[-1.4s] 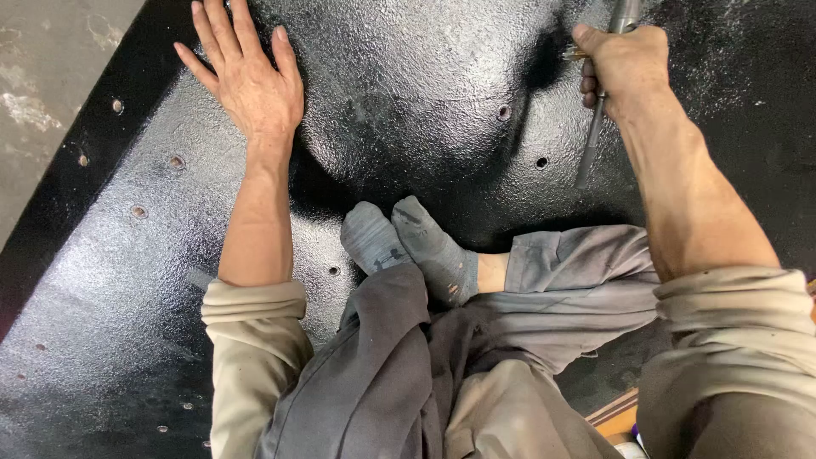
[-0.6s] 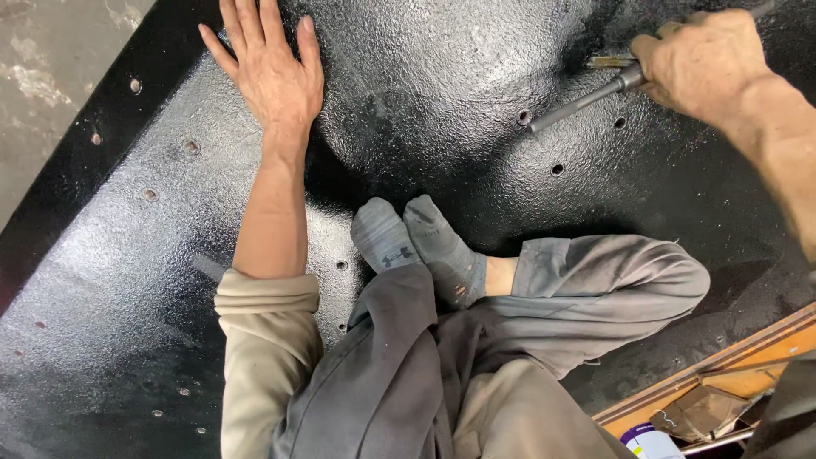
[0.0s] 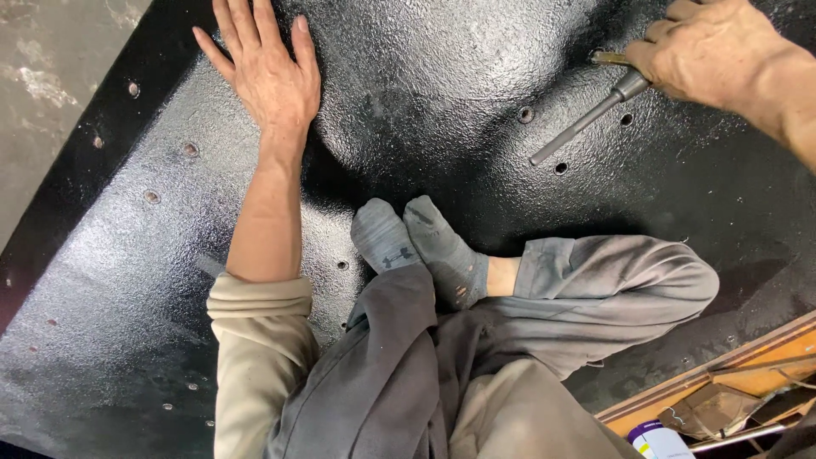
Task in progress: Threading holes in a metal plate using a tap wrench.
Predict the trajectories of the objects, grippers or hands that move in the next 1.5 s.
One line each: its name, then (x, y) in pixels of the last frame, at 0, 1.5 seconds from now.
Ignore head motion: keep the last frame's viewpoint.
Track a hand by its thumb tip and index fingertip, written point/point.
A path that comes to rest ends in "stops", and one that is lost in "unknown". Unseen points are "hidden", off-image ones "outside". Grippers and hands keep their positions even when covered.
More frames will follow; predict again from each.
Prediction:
steel tap wrench with tap: (657, 64) (694, 60)
left hand: (300, 21)/outside outside
right hand: (660, 65)/(657, 53) (706, 48)/outside

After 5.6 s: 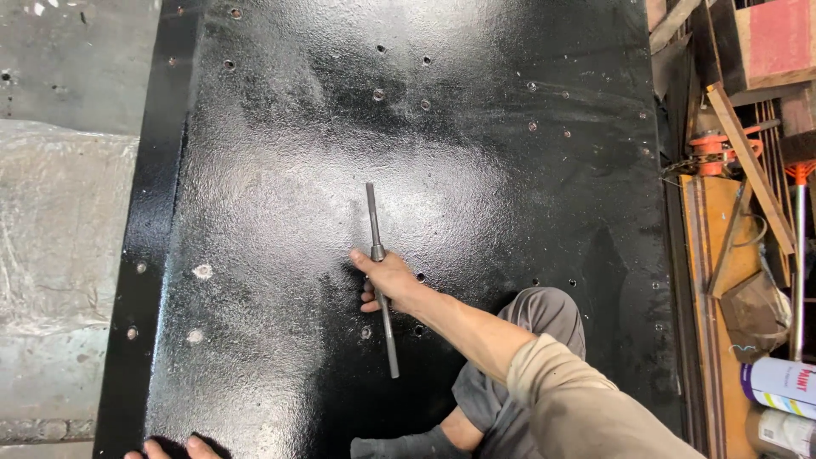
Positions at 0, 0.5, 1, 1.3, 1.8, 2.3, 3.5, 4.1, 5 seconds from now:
steel tap wrench with tap: (380, 274) (357, 272) (376, 259) (377, 260) (374, 276) (381, 278) (375, 270) (362, 292) (381, 283)
right hand: (352, 254)/(365, 271) (382, 270)/(333, 263) (364, 258)/(388, 271) (375, 266)/(383, 257) (376, 287)/(374, 277) (364, 295)/(375, 282) (363, 285)/(382, 273) (367, 282)/(327, 267) (374, 295)/(363, 288)

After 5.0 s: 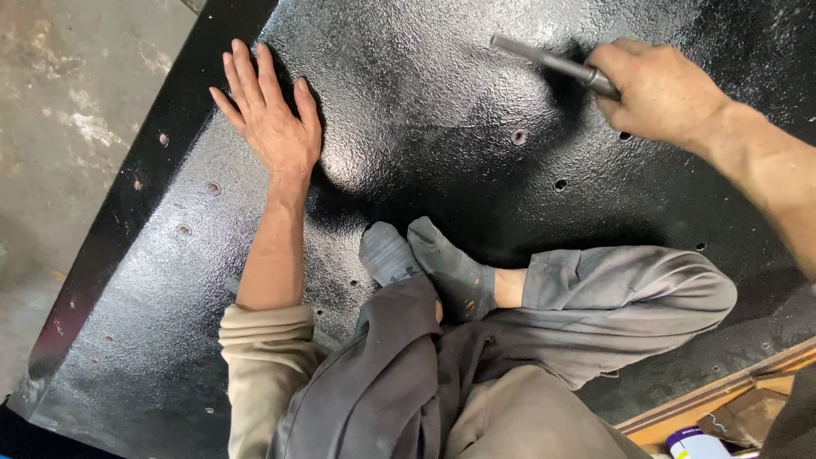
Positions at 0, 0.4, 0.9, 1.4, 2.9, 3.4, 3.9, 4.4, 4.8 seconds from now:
steel tap wrench with tap: (625, 94) (593, 34) (595, 57) (590, 34) (595, 73) (580, 80) (581, 75) (584, 97) (588, 86)
left hand: (299, 83)/(259, 46) (286, 92)/(242, 60) (284, 66)/(245, 30) (282, 71)/(243, 37) (265, 100)/(222, 70) (269, 103)/(226, 72) (269, 99)/(227, 69) (278, 105)/(238, 74) (278, 108)/(236, 76)
right hand: (600, 100)/(601, 78) (562, 41)/outside (582, 54)/(608, 22) (566, 16)/(602, 14) (564, 64)/(588, 53) (558, 95)/(567, 76) (554, 42)/(578, 41) (587, 107)/(567, 92) (577, 94)/(589, 91)

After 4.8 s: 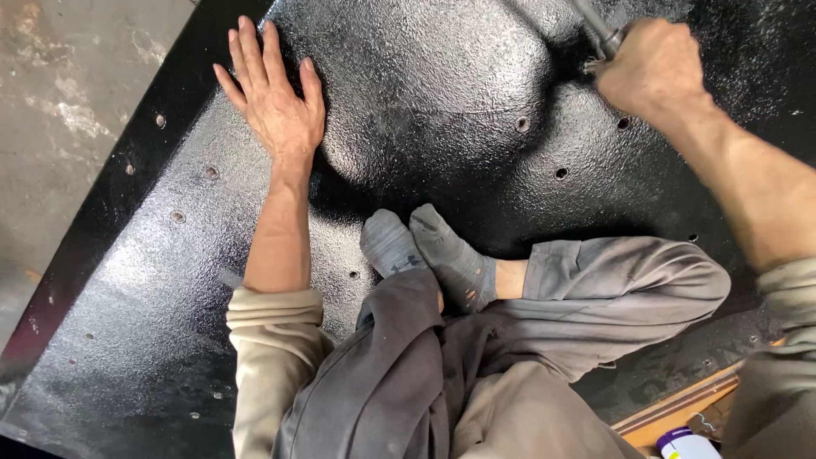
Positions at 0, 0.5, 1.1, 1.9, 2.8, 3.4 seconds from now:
steel tap wrench with tap: (627, 69) (619, 76) (629, 80) (656, 43) (620, 33) (638, 39)
left hand: (306, 65)/(266, 25) (302, 70)/(263, 32) (306, 72)/(267, 32) (293, 58)/(245, 15) stops
right hand: (615, 76)/(628, 75) (661, 74)/(606, 37) (597, 99)/(641, 79) (533, 144)/(526, 91) (734, 51)/(720, 72) outside

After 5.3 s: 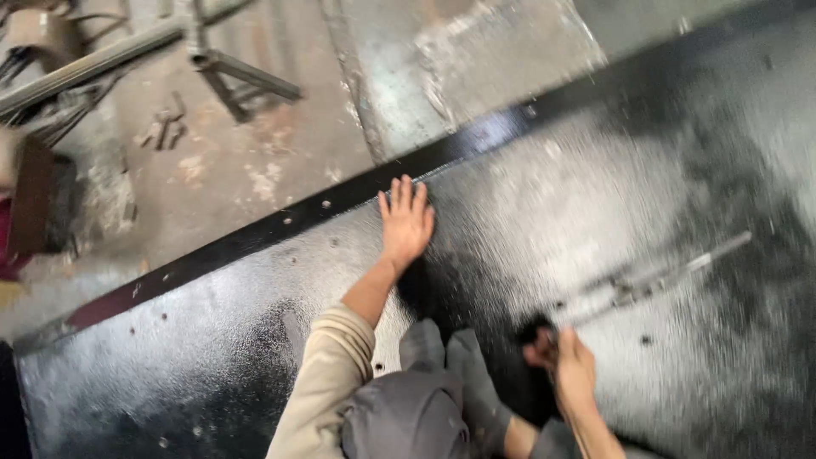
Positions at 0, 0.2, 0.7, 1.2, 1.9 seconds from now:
left hand: (426, 215)/(417, 191) (465, 230)/(461, 210) (556, 236)/(565, 239) (776, 349)/(741, 341) (684, 418)/(655, 394)
right hand: (567, 328)/(542, 338) (541, 285)/(523, 300) (702, 306)/(709, 324) (533, 271)/(544, 268) (608, 247)/(610, 233)

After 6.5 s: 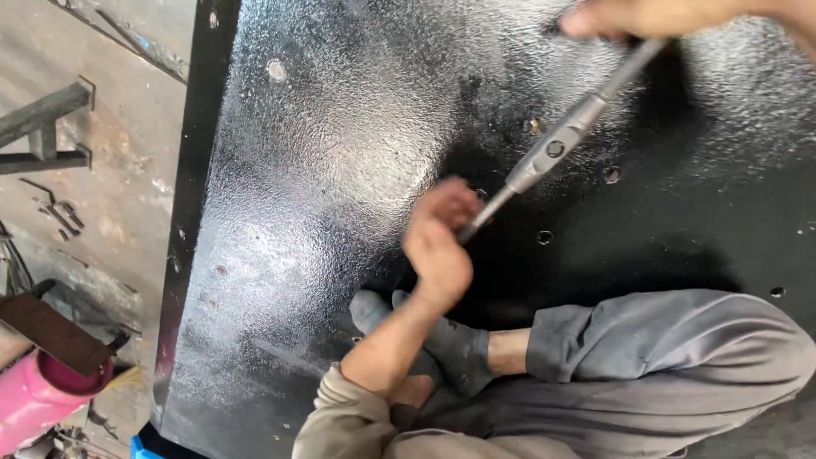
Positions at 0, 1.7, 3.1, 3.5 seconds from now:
steel tap wrench with tap: (556, 144) (589, 172) (623, 193) hidden
left hand: (436, 217)/(469, 187) (405, 149)/(442, 134) (454, 97)/(470, 119) unknown
right hand: (583, 30)/(624, 39) (748, 92)/(732, 65) (676, 253)/(697, 248) (479, 225)/(481, 222)

